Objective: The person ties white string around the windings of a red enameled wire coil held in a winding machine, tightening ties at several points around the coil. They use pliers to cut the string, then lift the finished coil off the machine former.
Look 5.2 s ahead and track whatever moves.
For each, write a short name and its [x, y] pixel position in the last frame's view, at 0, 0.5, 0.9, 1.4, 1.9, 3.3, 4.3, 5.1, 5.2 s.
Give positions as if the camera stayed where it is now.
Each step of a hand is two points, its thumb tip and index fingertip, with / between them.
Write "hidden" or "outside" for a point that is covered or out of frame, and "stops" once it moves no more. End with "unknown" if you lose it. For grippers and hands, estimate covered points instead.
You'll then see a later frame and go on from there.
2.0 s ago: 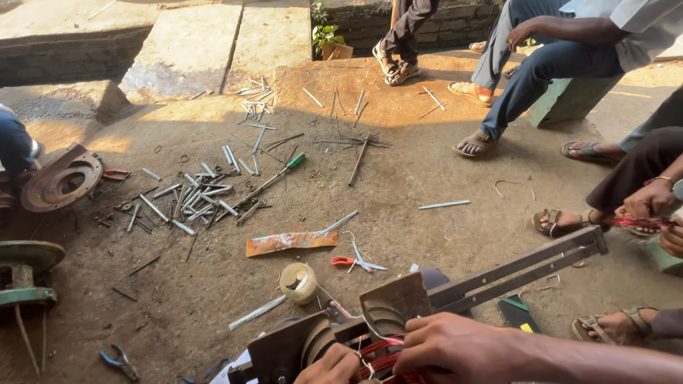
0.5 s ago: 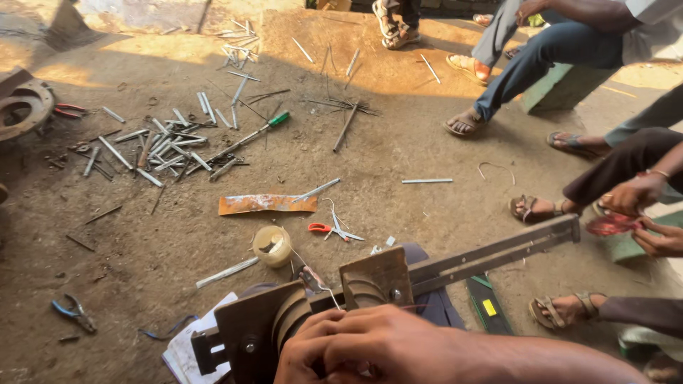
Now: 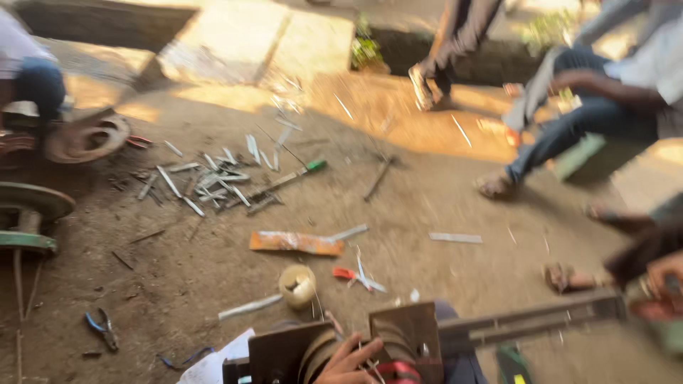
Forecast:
white string: [368, 363] [372, 381] [373, 374] [374, 380] outside outside [361, 378] [390, 377] [391, 378]
left hand: outside outside outside outside outside outside outside/[356, 383] outside outside

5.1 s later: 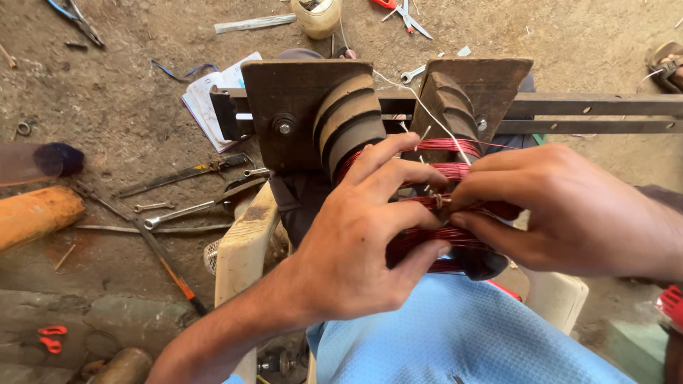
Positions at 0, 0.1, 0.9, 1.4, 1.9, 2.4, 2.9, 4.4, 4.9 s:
white string: [454, 144] [454, 146] [455, 138] [449, 134] [450, 150] [462, 160] [445, 137] [435, 122] [434, 119]
left hand: [438, 255]/[432, 231] [439, 250]/[432, 233] [442, 257]/[460, 256] [424, 215]/[431, 216] [428, 200]/[425, 187] [436, 179]/[428, 165] [451, 250]/[452, 231] [424, 193]/[422, 188] [427, 200]/[423, 190]
right hand: [470, 229]/[459, 216] [465, 233]/[453, 221] [440, 243]/[426, 250] [453, 243]/[426, 242] [469, 257]/[456, 229] [473, 234]/[448, 221] [469, 205]/[454, 211] [447, 185]/[437, 179] [458, 184]/[456, 178]

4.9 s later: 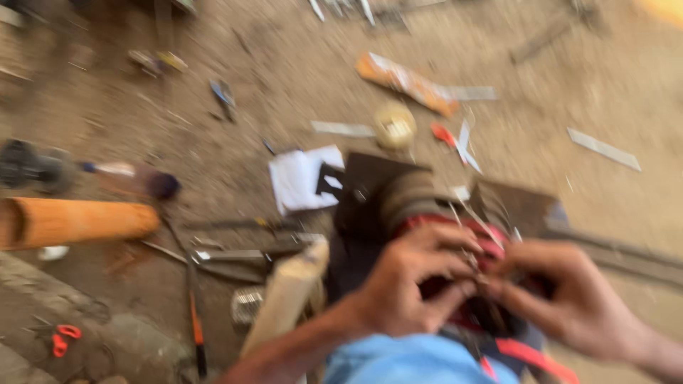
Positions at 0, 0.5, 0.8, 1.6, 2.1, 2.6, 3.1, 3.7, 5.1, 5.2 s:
white string: [482, 229] [496, 239] [490, 238] [491, 241] [503, 269] [482, 247] [479, 243] [493, 238] [482, 233] [482, 232]
left hand: [468, 291]/[466, 280] [468, 301]/[465, 292] [452, 286]/[463, 270] [458, 275]/[455, 277] [445, 268]/[430, 273] [450, 294]/[449, 289] [446, 287]/[446, 279] [463, 291]/[459, 278] [465, 276]/[463, 268] [464, 279]/[463, 267]
right hand: [498, 296]/[496, 289] [505, 307]/[491, 289] [500, 304]/[500, 299] [511, 301]/[501, 291] outside/[503, 343] [481, 325]/[472, 318] [476, 290]/[479, 297] [496, 318]/[491, 298] [499, 292]/[501, 288] [500, 291]/[500, 287]

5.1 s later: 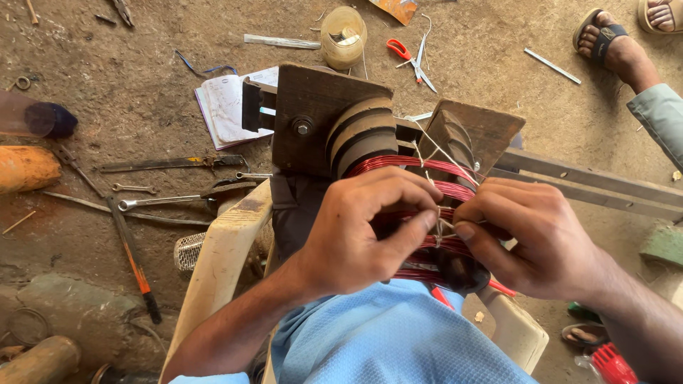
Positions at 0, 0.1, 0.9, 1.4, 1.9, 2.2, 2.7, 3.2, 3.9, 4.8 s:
red-handled cutting pliers: [442, 298] [442, 298] [442, 298] [442, 298] [442, 298] [442, 298] hidden hidden [472, 292] [557, 353]
white string: [454, 165] [454, 165] [476, 187] [477, 196] [478, 205] [468, 207] [461, 152] [446, 132] [443, 202] [434, 160]
left hand: [434, 221]/[432, 210] [434, 223]/[432, 209] [397, 198]/[397, 197] [428, 262]/[426, 249] [428, 256]/[422, 238] [465, 251]/[456, 238] [445, 205]/[444, 196] [435, 212]/[437, 197] [441, 234]/[436, 218] [427, 214]/[426, 205]
right hand: [466, 231]/[468, 226] [468, 229]/[468, 225] [491, 273]/[468, 229] [491, 282]/[462, 241] [490, 288]/[468, 258] [492, 293]/[463, 270] [451, 216]/[452, 207] [449, 203]/[449, 198] [487, 290]/[490, 273] outside/[579, 377]

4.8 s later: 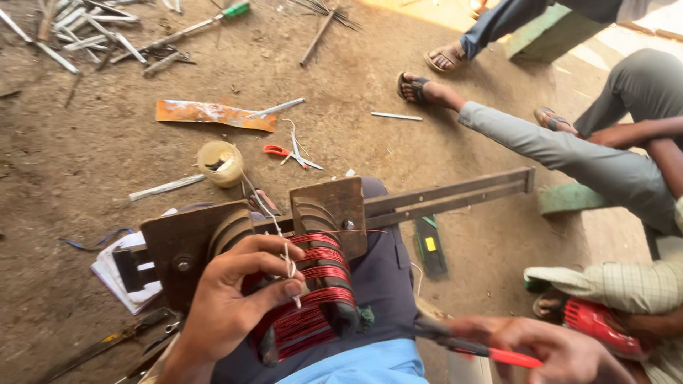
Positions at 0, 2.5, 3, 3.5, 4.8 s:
red-handled cutting pliers: [475, 347] hidden hidden hidden [373, 239]

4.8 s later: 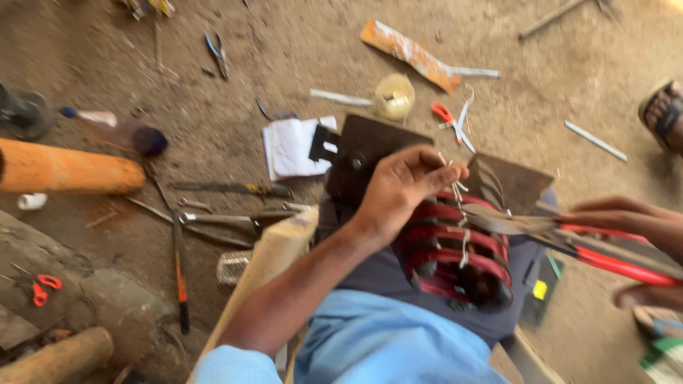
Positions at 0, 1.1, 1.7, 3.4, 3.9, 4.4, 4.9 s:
red-handled cutting pliers: [555, 233] [534, 89] [518, 104] [494, 173] [489, 168] stops
white string: [455, 183] [456, 139] [459, 145] hidden hidden [412, 0] [387, 9]
metal winding former with red wire coil: [448, 208] [448, 208] [448, 208] [435, 222] [440, 220] stops
left hand: [451, 178]/[453, 176] [463, 169]/[461, 165] [469, 174]/[467, 174] unknown
right hand: [614, 293]/[571, 214] [546, 103]/[522, 86] [528, 118]/[517, 102] [487, 218]/[513, 169] [480, 215]/[510, 166] stops

